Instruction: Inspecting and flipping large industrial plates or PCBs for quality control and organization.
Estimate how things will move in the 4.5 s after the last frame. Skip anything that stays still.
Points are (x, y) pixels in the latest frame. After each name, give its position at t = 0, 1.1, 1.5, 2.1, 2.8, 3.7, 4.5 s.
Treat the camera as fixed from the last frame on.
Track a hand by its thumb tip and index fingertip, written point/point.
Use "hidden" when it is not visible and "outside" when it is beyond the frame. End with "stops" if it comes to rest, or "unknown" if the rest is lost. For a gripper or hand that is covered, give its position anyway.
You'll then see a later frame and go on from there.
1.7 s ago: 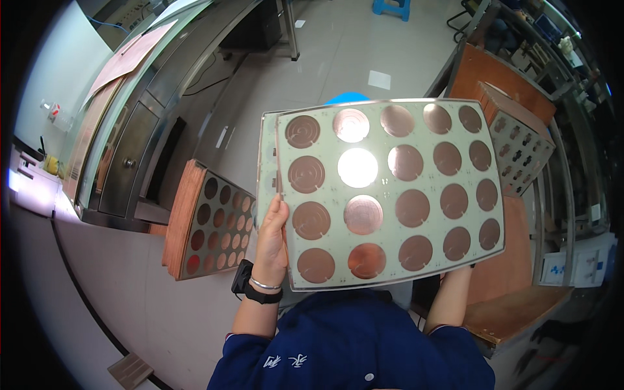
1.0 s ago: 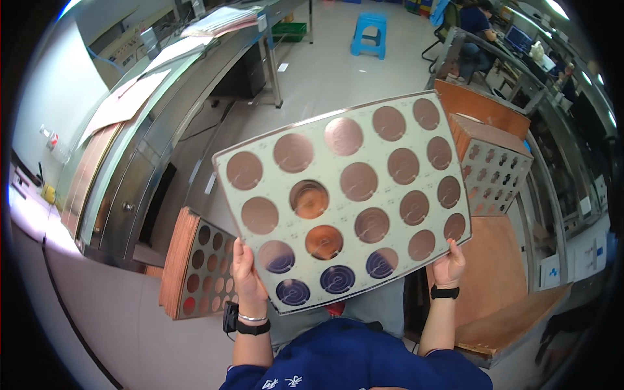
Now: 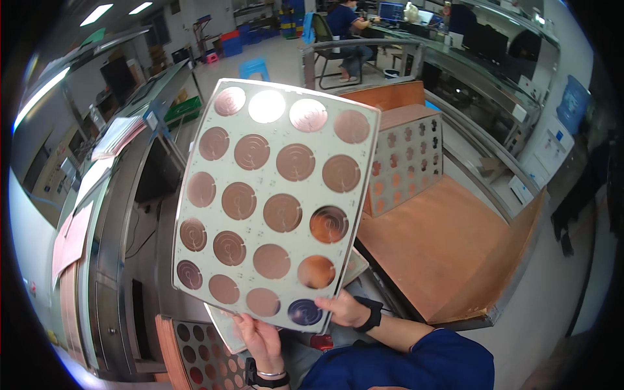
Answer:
green circuit board panel with copper circles: (268, 203) (435, 189) (407, 158) (405, 159) (396, 164) stops
green circuit board panel with copper circles: (234, 327) (234, 327) (234, 327) (234, 327) (265, 269) (255, 273) (248, 269)
left hand: (241, 315)/(233, 297) (261, 315)/(264, 306) (265, 312)/(267, 305) (252, 316)/(254, 310) (222, 337)/(222, 331) (217, 348)/(209, 332) (250, 315)/(246, 299)
right hand: (317, 301)/(307, 281) (447, 190)/(448, 185) (366, 197)/(378, 180) (370, 200)/(384, 184) (344, 259)/(338, 240) (382, 233)/(373, 225) (379, 245)/(363, 239)

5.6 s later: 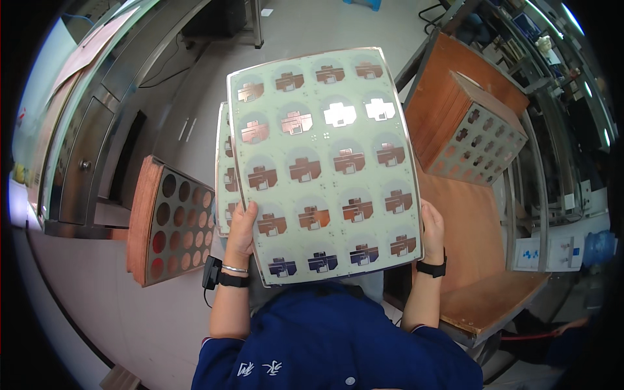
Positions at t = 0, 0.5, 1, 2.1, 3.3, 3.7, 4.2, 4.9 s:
green circuit board panel with copper circles: (324, 166) (348, 179) (338, 123) (322, 193) (325, 133) (325, 124) (320, 128) (331, 127)
left hand: (252, 201)/(260, 189) (248, 200)/(269, 191) (244, 207)/(249, 187) (178, 223)/(178, 217) (269, 215)/(281, 192) (252, 191)/(250, 166) (240, 185)/(243, 164) (253, 196)/(257, 171)
right hand: (424, 205)/(411, 199) (432, 185)/(416, 177) (408, 197)/(404, 174) (468, 190)/(467, 179) (436, 189)/(421, 179) (397, 227)/(396, 201) (387, 225)/(381, 204) (396, 214)/(391, 191)

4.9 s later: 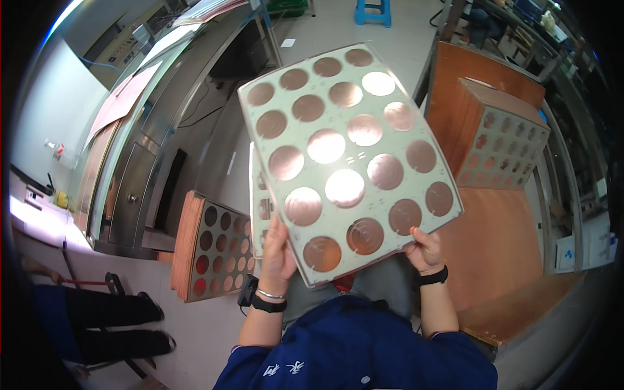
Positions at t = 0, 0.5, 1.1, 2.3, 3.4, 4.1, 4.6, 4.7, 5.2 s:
green circuit board panel with copper circles: (346, 156) (342, 161) (351, 162) (347, 187) (326, 220) (327, 207) (351, 236) (352, 219) (365, 215)
left hand: (280, 223)/(285, 202) (289, 232)/(287, 210) (270, 241)/(266, 218) (278, 233)/(282, 220) (250, 234)/(258, 229) (226, 238)/(236, 234) (238, 239)/(231, 231) (244, 234)/(240, 222) (250, 237)/(246, 220)
right hand: (415, 230)/(411, 209) (457, 216)/(442, 200) (463, 225)/(438, 205) (490, 208)/(482, 190) (454, 219)/(449, 206) (454, 210)/(444, 197) (484, 190)/(471, 169) (480, 192)/(466, 176) (478, 191)/(464, 191)

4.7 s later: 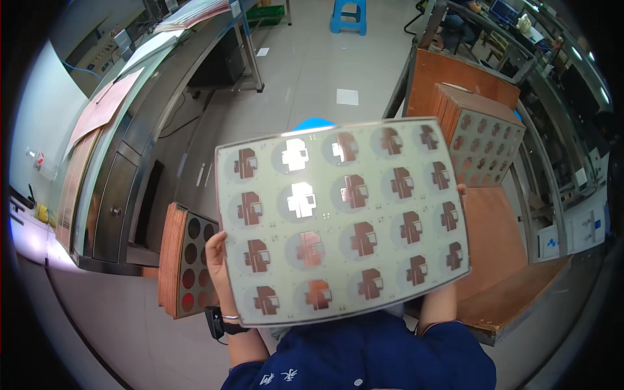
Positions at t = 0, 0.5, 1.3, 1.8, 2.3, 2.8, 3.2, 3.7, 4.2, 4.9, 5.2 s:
green circuit board panel with copper circles: (346, 220) (358, 216) (374, 135) (494, 170) (492, 209) (487, 153) (484, 151) (479, 148) stops
left hand: (230, 244)/(225, 232) (236, 247)/(231, 229) (296, 218)/(286, 195) (305, 230)/(311, 223) (290, 231)/(295, 226) (285, 231)/(290, 227) (287, 232)/(292, 228) (227, 233)/(228, 226) (229, 230)/(233, 226) (210, 241)/(218, 231) (205, 240)/(215, 230)
right hand: (460, 190)/(446, 176) (459, 189)/(445, 189) (417, 230)/(402, 207) (503, 230)/(508, 217) (500, 226)/(505, 220) (449, 173)/(461, 158) (437, 183)/(441, 170) (395, 211)/(405, 192) (400, 208)/(403, 192) (409, 204)/(410, 186) (434, 202)/(427, 190)

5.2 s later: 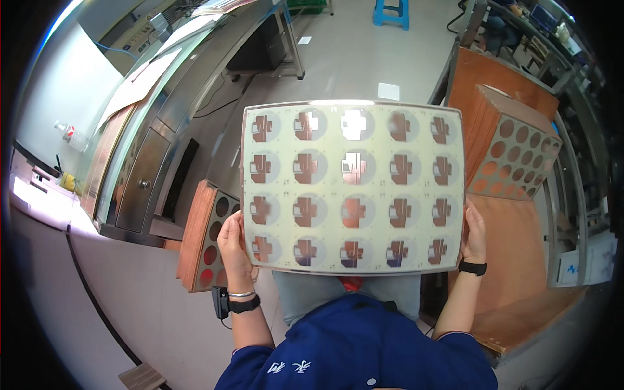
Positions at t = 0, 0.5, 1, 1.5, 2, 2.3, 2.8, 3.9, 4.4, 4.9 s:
green circuit board panel with copper circles: (353, 187) (355, 167) (359, 188) (362, 211) (357, 202) (359, 198) (372, 181) (360, 202) stops
left hand: (232, 219)/(244, 211) (243, 216)/(257, 191) (289, 220)/(293, 201) (289, 220)/(296, 211) (285, 222)/(291, 209) (286, 226)/(291, 211) (263, 217)/(290, 200) (257, 225)/(266, 220) (256, 226)/(265, 222) (240, 229)/(251, 223)
right hand: (466, 208)/(460, 194) (453, 215)/(441, 202) (474, 222)/(461, 210) (445, 226)/(434, 223) (445, 226)/(435, 222) (447, 227)/(435, 232) (452, 209)/(439, 198) (471, 217)/(458, 209) (469, 222)/(457, 216) (475, 218)/(468, 208)

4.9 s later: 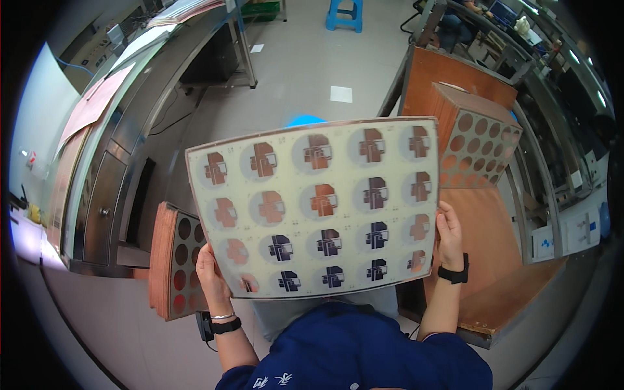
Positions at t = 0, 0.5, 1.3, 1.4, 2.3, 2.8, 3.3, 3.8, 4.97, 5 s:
green circuit board panel with copper circles: (322, 210) (333, 233) (309, 168) (310, 154) (295, 182) (285, 163) (286, 157) (285, 156) (440, 130) (457, 131)
left hand: (206, 250)/(216, 244) (210, 235)/(198, 219) (241, 245)/(257, 221) (261, 247)/(267, 221) (230, 255)/(228, 235) (238, 261)/(230, 236) (239, 256)/(231, 231) (239, 254)/(233, 228) (264, 219)/(269, 201) (266, 222)/(271, 207)
right hand: (442, 213)/(433, 204) (460, 206)/(452, 186) (410, 207)/(401, 201) (403, 214)/(394, 200) (417, 232)/(404, 225) (407, 232)/(398, 226) (410, 228)/(399, 222) (409, 228)/(398, 221) (427, 229)/(423, 214) (435, 227)/(432, 211)

